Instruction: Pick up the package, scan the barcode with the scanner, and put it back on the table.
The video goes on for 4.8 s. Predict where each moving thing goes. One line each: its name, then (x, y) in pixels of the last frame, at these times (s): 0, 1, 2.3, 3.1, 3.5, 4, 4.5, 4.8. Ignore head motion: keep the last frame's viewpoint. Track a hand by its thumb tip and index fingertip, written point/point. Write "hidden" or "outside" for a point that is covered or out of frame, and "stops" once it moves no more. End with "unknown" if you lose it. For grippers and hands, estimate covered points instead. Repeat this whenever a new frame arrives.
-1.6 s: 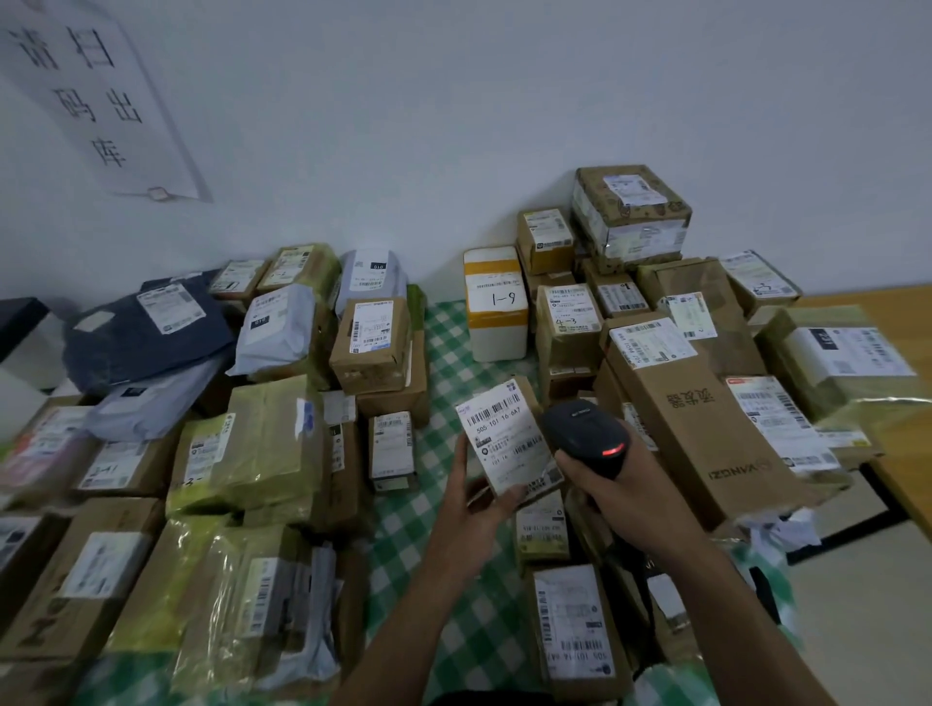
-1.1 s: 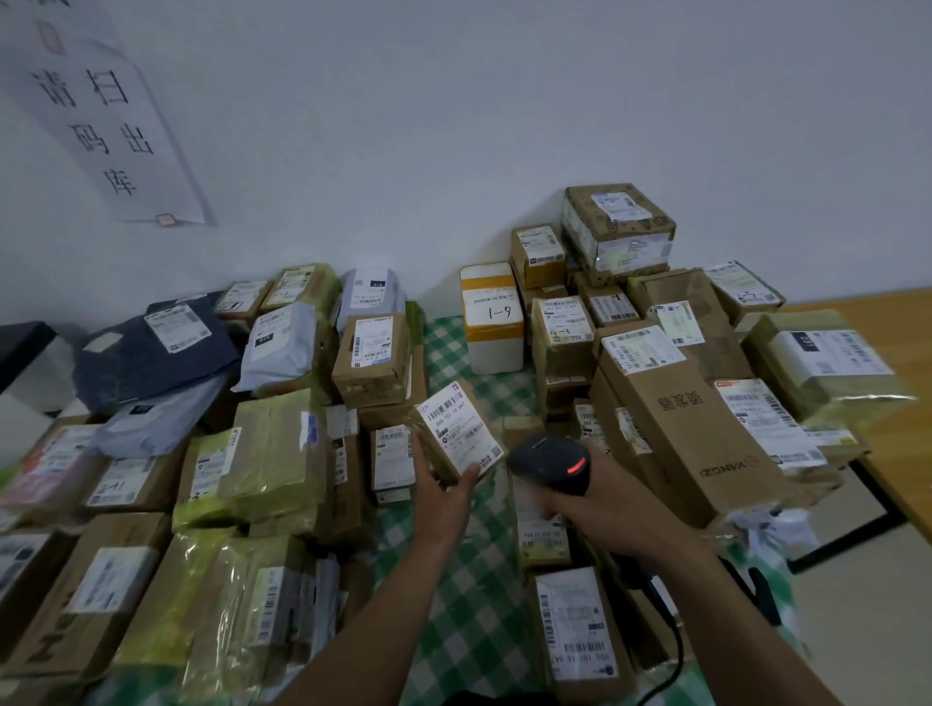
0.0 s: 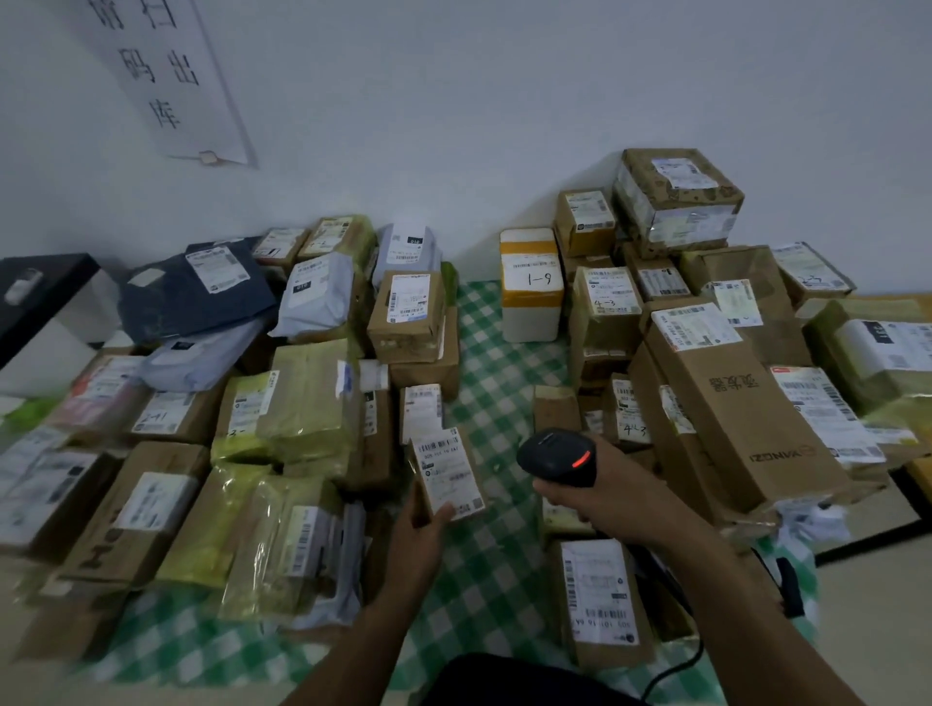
black handheld barcode scanner: (558, 457) (565, 485) (618, 524) (624, 456) (624, 459) (608, 458) (600, 462) (598, 466)
small brown box with full-face label: (446, 475) (419, 480) stops
small brown box with white label: (600, 597) (600, 597) (574, 580) (579, 511) (546, 475) (506, 428) (501, 430) (500, 433)
left hand: (452, 503)/(434, 475) (436, 522)/(434, 492) (552, 582)/(529, 565) (572, 551)/(555, 472) (521, 486)/(510, 459) (501, 467)/(467, 421) (498, 470)/(460, 424) (499, 471)/(456, 425)
right hand: (534, 484)/(545, 439) (548, 511)/(548, 490) (592, 546)/(593, 507) (594, 477)/(621, 439) (593, 479)/(616, 440) (586, 465)/(583, 450) (580, 465)/(572, 454) (580, 466)/(571, 457)

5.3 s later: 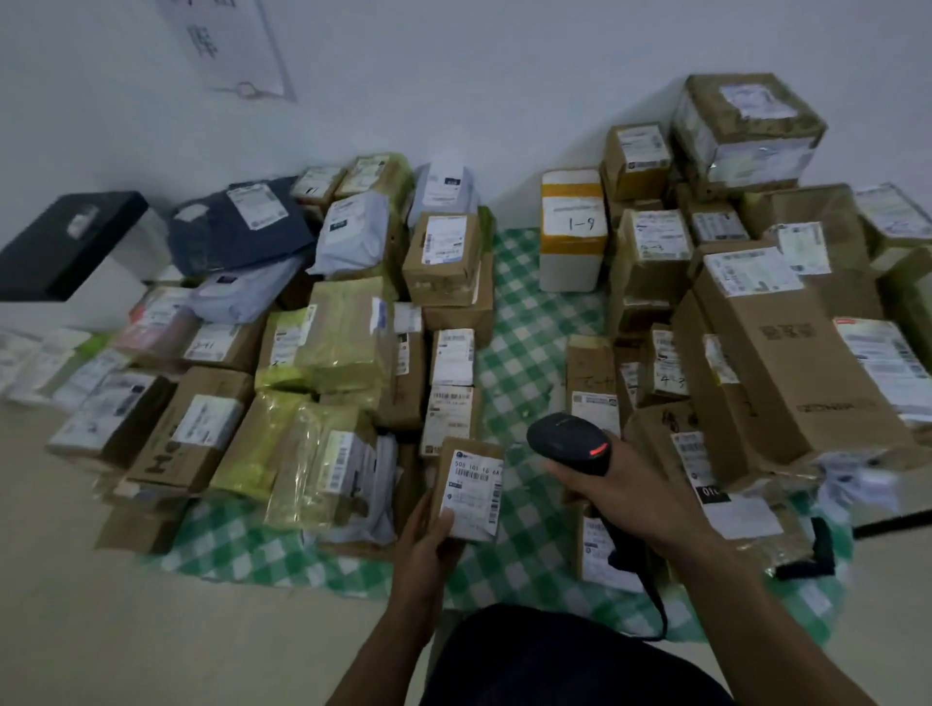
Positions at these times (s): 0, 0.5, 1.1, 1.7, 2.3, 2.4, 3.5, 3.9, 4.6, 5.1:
black handheld barcode scanner: (569, 443) (555, 459) (628, 465) (683, 494) (617, 501) (614, 492) (562, 415) (554, 415) (556, 377) (572, 383)
small brown box with white label: (469, 491) (455, 504) (442, 491) (447, 508) stops
small brown box with red-marked label: (607, 550) (607, 550) (607, 550) (607, 539) (570, 522) (564, 511) (489, 373) (478, 380) (466, 335) (448, 338)
left hand: (454, 516)/(448, 496) (454, 513)/(417, 496) (486, 505)/(468, 459) (613, 562)/(561, 506) (552, 546)/(548, 512) (547, 525)/(536, 495) (512, 412)/(439, 359) (503, 410)/(427, 360) (452, 334)/(442, 313) (480, 356)/(455, 328)
right hand: (546, 464)/(550, 428) (534, 476)/(540, 444) (601, 484)/(608, 462) (650, 512)/(660, 506) (584, 510)/(599, 487) (584, 505)/(596, 479) (538, 436)/(536, 410) (530, 433)/(527, 409) (530, 392)/(535, 372) (548, 397)/(550, 377)

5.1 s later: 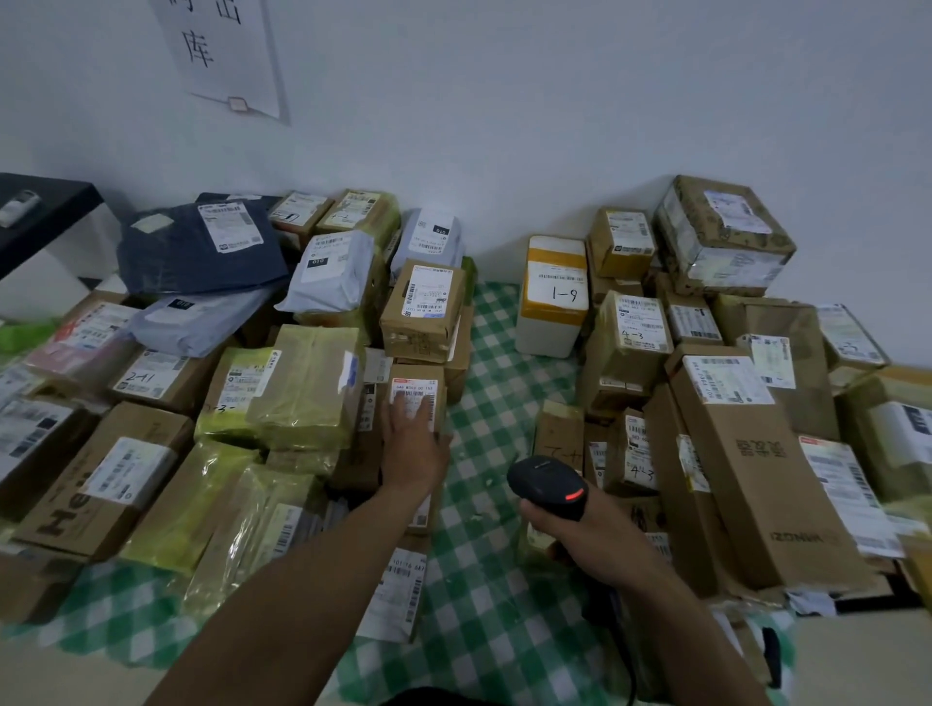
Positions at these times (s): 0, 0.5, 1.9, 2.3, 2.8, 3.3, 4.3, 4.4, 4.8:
black handheld barcode scanner: (549, 486) (615, 518) (567, 449) (510, 484) (491, 523) (506, 529) (533, 522) (534, 522) (527, 526)
long yellow-taped box marked 4-2: (555, 454) (555, 454) (460, 494) (410, 510) (400, 525) (437, 592) (439, 474) stops
left hand: (450, 427)/(426, 393) (536, 483)/(512, 449) (446, 487)/(398, 427) (399, 491)/(329, 379) (370, 479)/(341, 432) (461, 619)/(378, 490) (453, 483)/(397, 405) (450, 483)/(392, 405) (443, 481)/(383, 405)
right hand: (523, 499)/(526, 475) (586, 530)/(590, 526) (532, 477)/(558, 427) (471, 531)/(499, 455) (451, 559)/(494, 503) (463, 560)/(505, 517) (494, 549)/(510, 519) (494, 548)/(511, 516) (487, 549)/(498, 528)

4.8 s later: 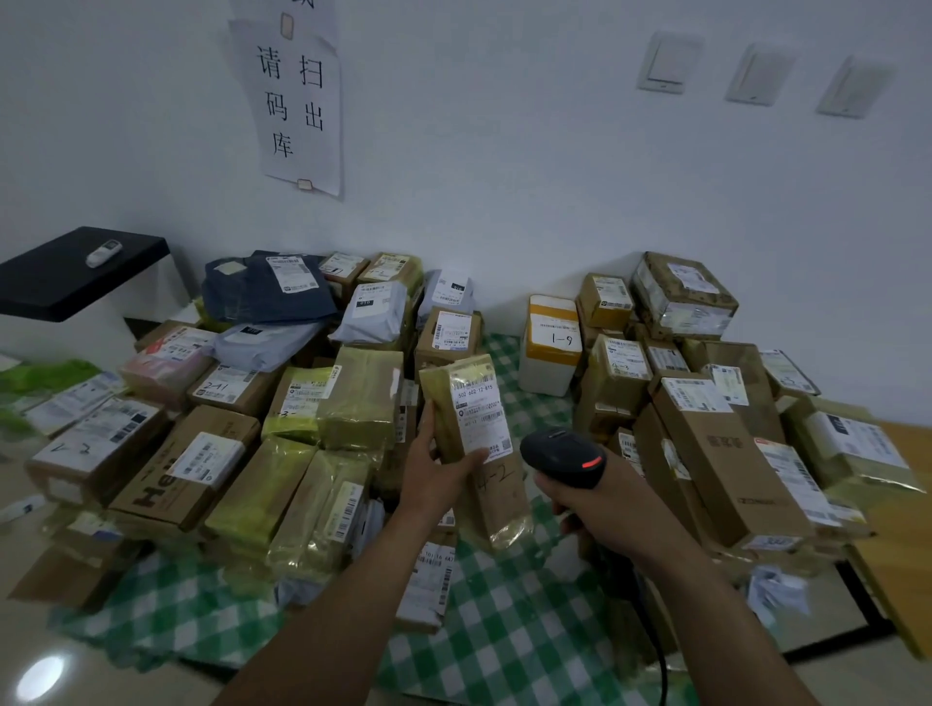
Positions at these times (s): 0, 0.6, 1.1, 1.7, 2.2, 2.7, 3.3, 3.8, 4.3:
black handheld barcode scanner: (564, 457) (545, 506) (556, 524) (577, 532) (757, 504) (863, 498) (855, 455) (816, 400) (777, 315)
long yellow-taped box marked 4-2: (476, 451) (442, 531) (445, 541) (432, 515) (461, 525) stops
long brown Yangzi carton: (727, 459) (727, 459) (727, 459) (727, 459) (727, 459) (738, 456) (746, 427) (715, 385) (630, 373)
left hand: (486, 455)/(435, 400) (441, 499)/(433, 477) (448, 506)/(431, 478) (460, 521)/(414, 477) (669, 489)/(648, 466) (777, 502)/(725, 450) (753, 474)/(724, 437) (723, 383)/(696, 330) (652, 388)/(611, 326)
right hand: (536, 475)/(543, 462) (518, 523)/(529, 503) (526, 540)/(537, 521) (550, 550)/(559, 534) (723, 520)/(729, 509) (833, 508)/(834, 487) (823, 468)/(827, 443) (785, 415)/(800, 389) (751, 329)/(743, 317)

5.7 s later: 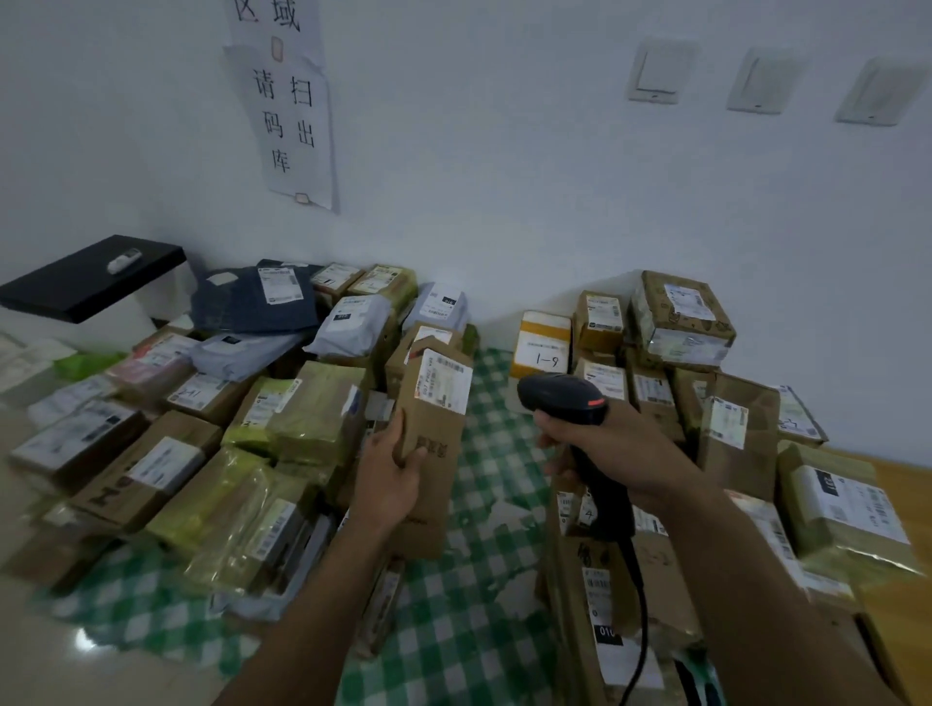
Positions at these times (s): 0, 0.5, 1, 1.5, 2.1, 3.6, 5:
black handheld barcode scanner: (562, 399) (511, 422) (550, 464) (697, 522) (724, 582) (699, 541) (623, 550)
long brown Yangzi carton: (430, 444) (393, 463) (389, 458) stops
long brown box marked 2-2: (658, 560) (658, 560) (658, 560) (658, 560) (648, 532) (662, 483) (536, 492)
left hand: (430, 443)/(406, 411) (392, 456)/(378, 439) (413, 482)/(383, 450) (602, 562)/(603, 548) (636, 571)/(621, 529) (603, 466)/(593, 444) (516, 489)/(495, 456)
right hand: (535, 416)/(535, 400) (486, 439)/(490, 421) (525, 480)/(527, 466) (664, 527)/(669, 514) (686, 584)/(696, 568) (667, 569)/(690, 538) (602, 578)/(619, 542)

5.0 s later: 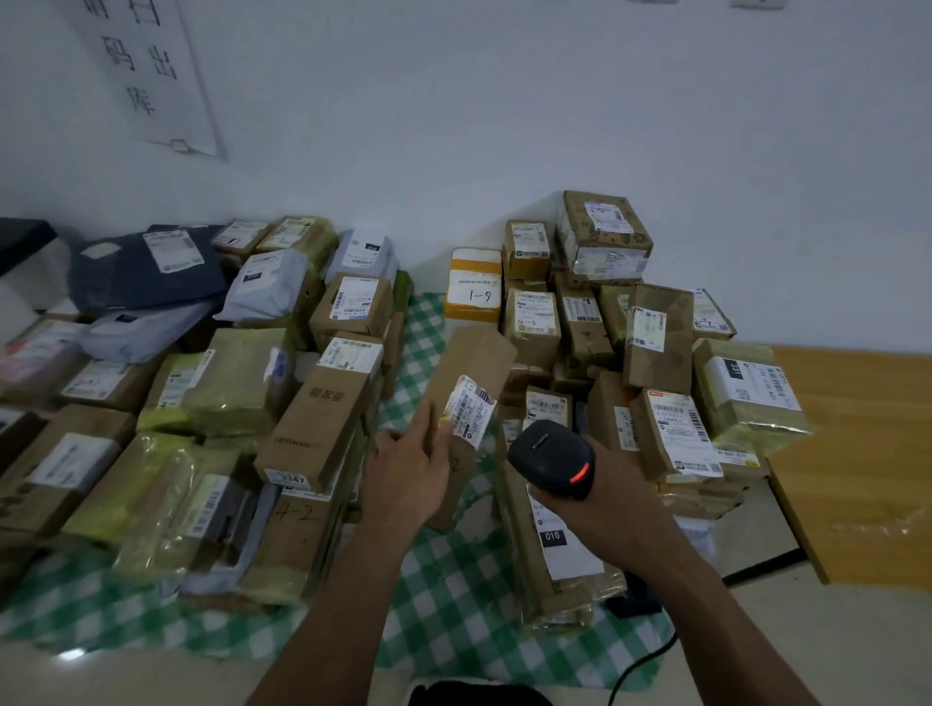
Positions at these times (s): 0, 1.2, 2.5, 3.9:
black handheld barcode scanner: (552, 459) (505, 513) (602, 524) (527, 389)
long brown box marked 2-2: (463, 419) (387, 515) (400, 530) (400, 530)
flat taped box with 010 label: (556, 536) (556, 536) (527, 511) (442, 366)
left hand: (448, 421)/(427, 394) (399, 560)/(405, 502) (524, 524)/(473, 481) (456, 390)/(384, 339)
right hand: (533, 487)/(549, 452) (485, 540)/(497, 504) (574, 540)/(590, 518) (501, 408)/(502, 398)

